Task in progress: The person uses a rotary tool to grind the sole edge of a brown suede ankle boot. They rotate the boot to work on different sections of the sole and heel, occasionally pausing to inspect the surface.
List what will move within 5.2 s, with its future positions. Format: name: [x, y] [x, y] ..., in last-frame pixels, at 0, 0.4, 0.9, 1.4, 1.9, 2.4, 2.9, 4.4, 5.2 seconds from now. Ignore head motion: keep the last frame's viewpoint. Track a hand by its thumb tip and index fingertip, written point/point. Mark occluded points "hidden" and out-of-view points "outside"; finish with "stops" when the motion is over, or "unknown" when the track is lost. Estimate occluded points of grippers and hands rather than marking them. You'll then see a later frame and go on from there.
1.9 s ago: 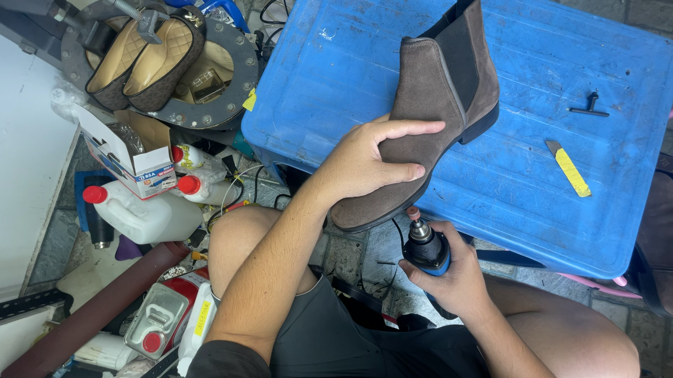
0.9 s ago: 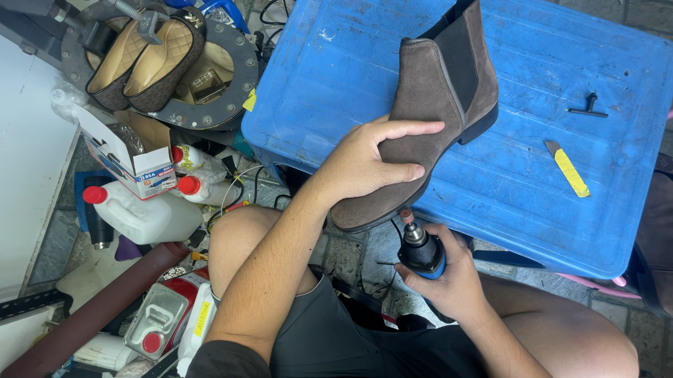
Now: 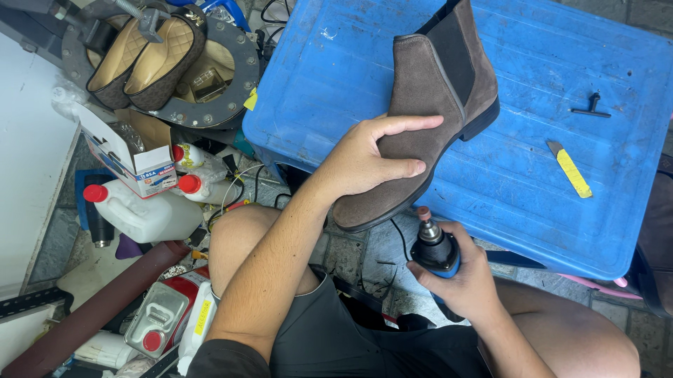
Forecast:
blue and black rotary tool: [437, 258] [436, 256] [428, 259] [430, 254] [420, 261] [448, 253] [438, 252] [418, 262] [420, 259]
right hand: [411, 268]/[428, 235] [411, 266]/[428, 230] [403, 270]/[422, 235] [403, 268]/[420, 234] [394, 272]/[414, 234] [421, 263]/[436, 235] [411, 258]/[424, 234] [393, 274]/[412, 236] [392, 272]/[412, 235]

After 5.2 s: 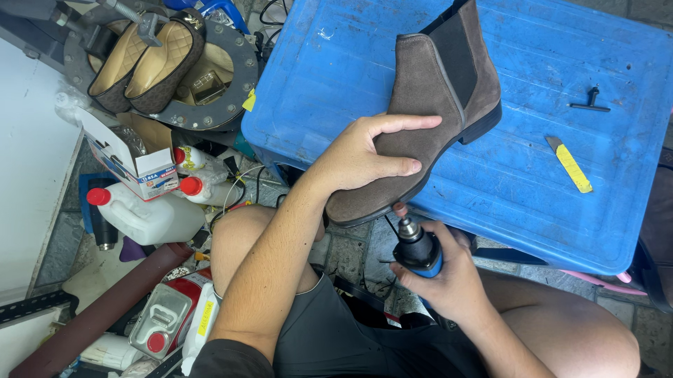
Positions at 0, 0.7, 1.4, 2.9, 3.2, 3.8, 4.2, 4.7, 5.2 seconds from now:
blue and black rotary tool: [421, 257] [439, 247] [447, 245] [445, 255] [442, 253] [436, 258] [446, 257] [441, 260] [432, 265]
left hand: [419, 172]/[437, 122] [421, 167]/[434, 118] [420, 168]/[434, 118] [430, 151]/[435, 104] stops
right hand: [393, 270]/[412, 233] [411, 259]/[431, 226] [419, 253]/[433, 225] [418, 266]/[438, 229] [414, 264]/[436, 227] [408, 271]/[430, 232] [419, 269]/[439, 229] [416, 273]/[435, 233] [408, 278]/[428, 237]

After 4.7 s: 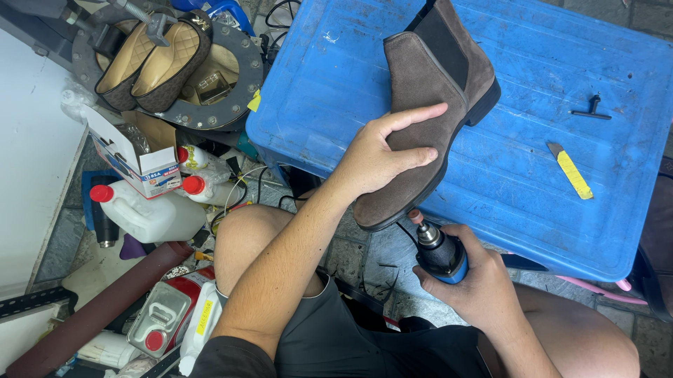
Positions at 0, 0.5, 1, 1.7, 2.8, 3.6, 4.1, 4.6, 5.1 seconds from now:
blue and black rotary tool: [443, 262] [434, 267] [436, 264] [438, 264] [420, 270] [405, 275] [459, 251] [451, 254] [439, 261]
right hand: [418, 275]/[437, 235] [410, 279]/[430, 239] [408, 278]/[427, 239] [412, 275]/[430, 239] [397, 281]/[416, 241] [390, 292]/[405, 253] [431, 260]/[448, 227] [424, 269]/[445, 230] [415, 273]/[435, 233]

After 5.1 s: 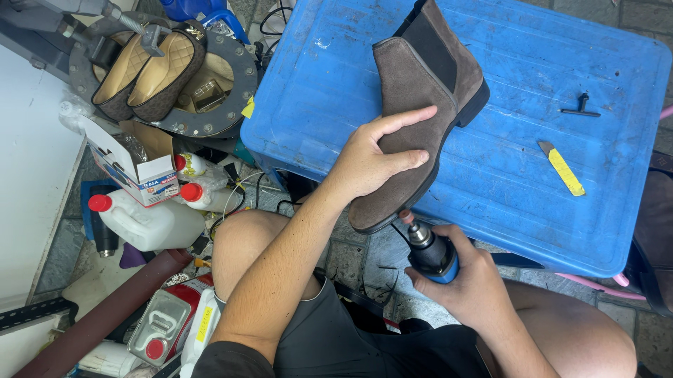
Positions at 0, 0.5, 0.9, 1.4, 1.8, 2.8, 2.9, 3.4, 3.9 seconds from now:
blue and black rotary tool: [434, 261] [434, 260] [428, 266] [453, 248] [442, 258] [436, 258] [426, 269] [475, 264] [470, 258]
left hand: [427, 159]/[434, 111] [427, 157]/[433, 109] [427, 157]/[432, 110] [428, 158]/[434, 112] [429, 159]/[435, 112] [428, 159]/[434, 112] [427, 159]/[433, 112] [428, 160]/[436, 107] [434, 169]/[448, 121]
right hand: [411, 274]/[430, 233] [406, 272]/[428, 234] [403, 281]/[419, 240] [425, 258]/[441, 226] [418, 269]/[434, 230] [408, 274]/[427, 235] [403, 283]/[420, 240] [479, 256]/[476, 219] [465, 255]/[466, 221]

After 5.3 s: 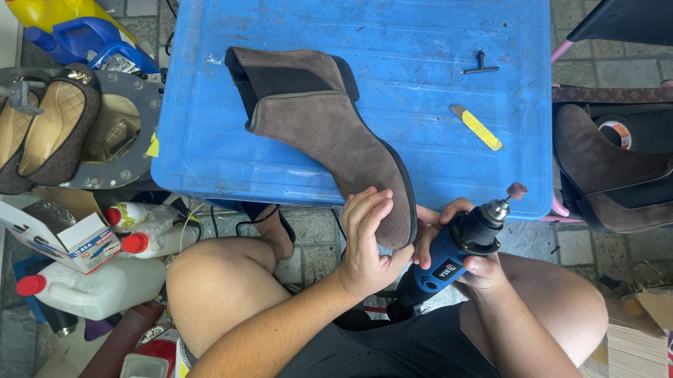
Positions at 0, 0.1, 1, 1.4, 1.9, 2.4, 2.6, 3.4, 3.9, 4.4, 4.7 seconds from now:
brown suede ankle boot: [332, 132] [331, 131] [324, 136] [313, 142] [312, 144] [310, 144] [306, 139] [278, 113] [295, 109] stops
blue and black rotary tool: [454, 255] [454, 255] [452, 263] [439, 263] [430, 259] [427, 259] [426, 258] [383, 251] [354, 255] [359, 256] [360, 255]
left hand: [408, 236]/[388, 202] [406, 237]/[387, 203] [403, 237]/[384, 204] [387, 238]/[373, 211] [382, 237]/[368, 235] [379, 236]/[358, 214] [365, 235]/[341, 194] [305, 226]/[293, 180] [293, 228]/[306, 191] [305, 225]/[311, 189] [305, 222]/[313, 190]
right hand: [473, 264]/[446, 219] [471, 264]/[446, 219] [462, 282]/[438, 233] [443, 288]/[423, 240] [431, 282]/[415, 234] [425, 280]/[411, 234] [421, 277]/[409, 232] [362, 270]/[370, 228] [333, 273]/[341, 233] [342, 276]/[349, 232] [342, 276]/[349, 232]

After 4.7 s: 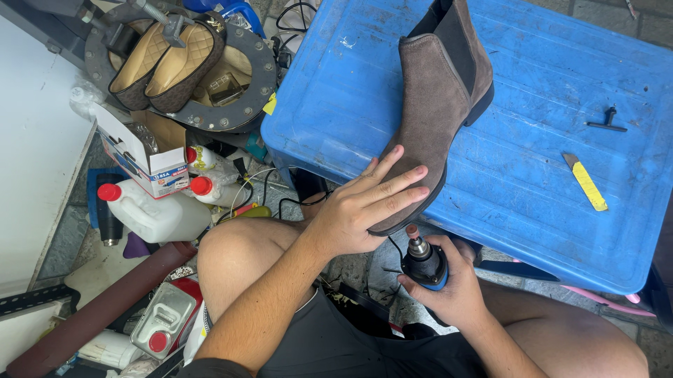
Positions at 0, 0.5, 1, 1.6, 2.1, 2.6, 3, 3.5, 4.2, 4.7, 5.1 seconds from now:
brown suede ankle boot: [434, 110] [442, 119] [454, 123] [450, 123] [436, 118] [436, 118] [437, 117] [436, 117] [435, 117] [432, 114] [431, 114]
blue and black rotary tool: [426, 269] [435, 271] [438, 274] [438, 273] [442, 273] [440, 273] [438, 271] [436, 271] [436, 270] [447, 266] [447, 264]
left hand: [393, 220]/[426, 192] [406, 226]/[436, 204] [416, 229]/[443, 214] [419, 228]/[442, 209] [407, 227]/[428, 198] [412, 228]/[426, 197] [414, 228]/[426, 196] unknown
right hand: [401, 283]/[421, 243] [411, 285]/[426, 251] [414, 286]/[427, 255] [415, 286]/[429, 254] [416, 285]/[432, 247] [415, 285]/[431, 247] [414, 284]/[429, 247] [412, 285]/[429, 247] [410, 284]/[426, 247] [419, 277]/[435, 241] [421, 278]/[440, 239]

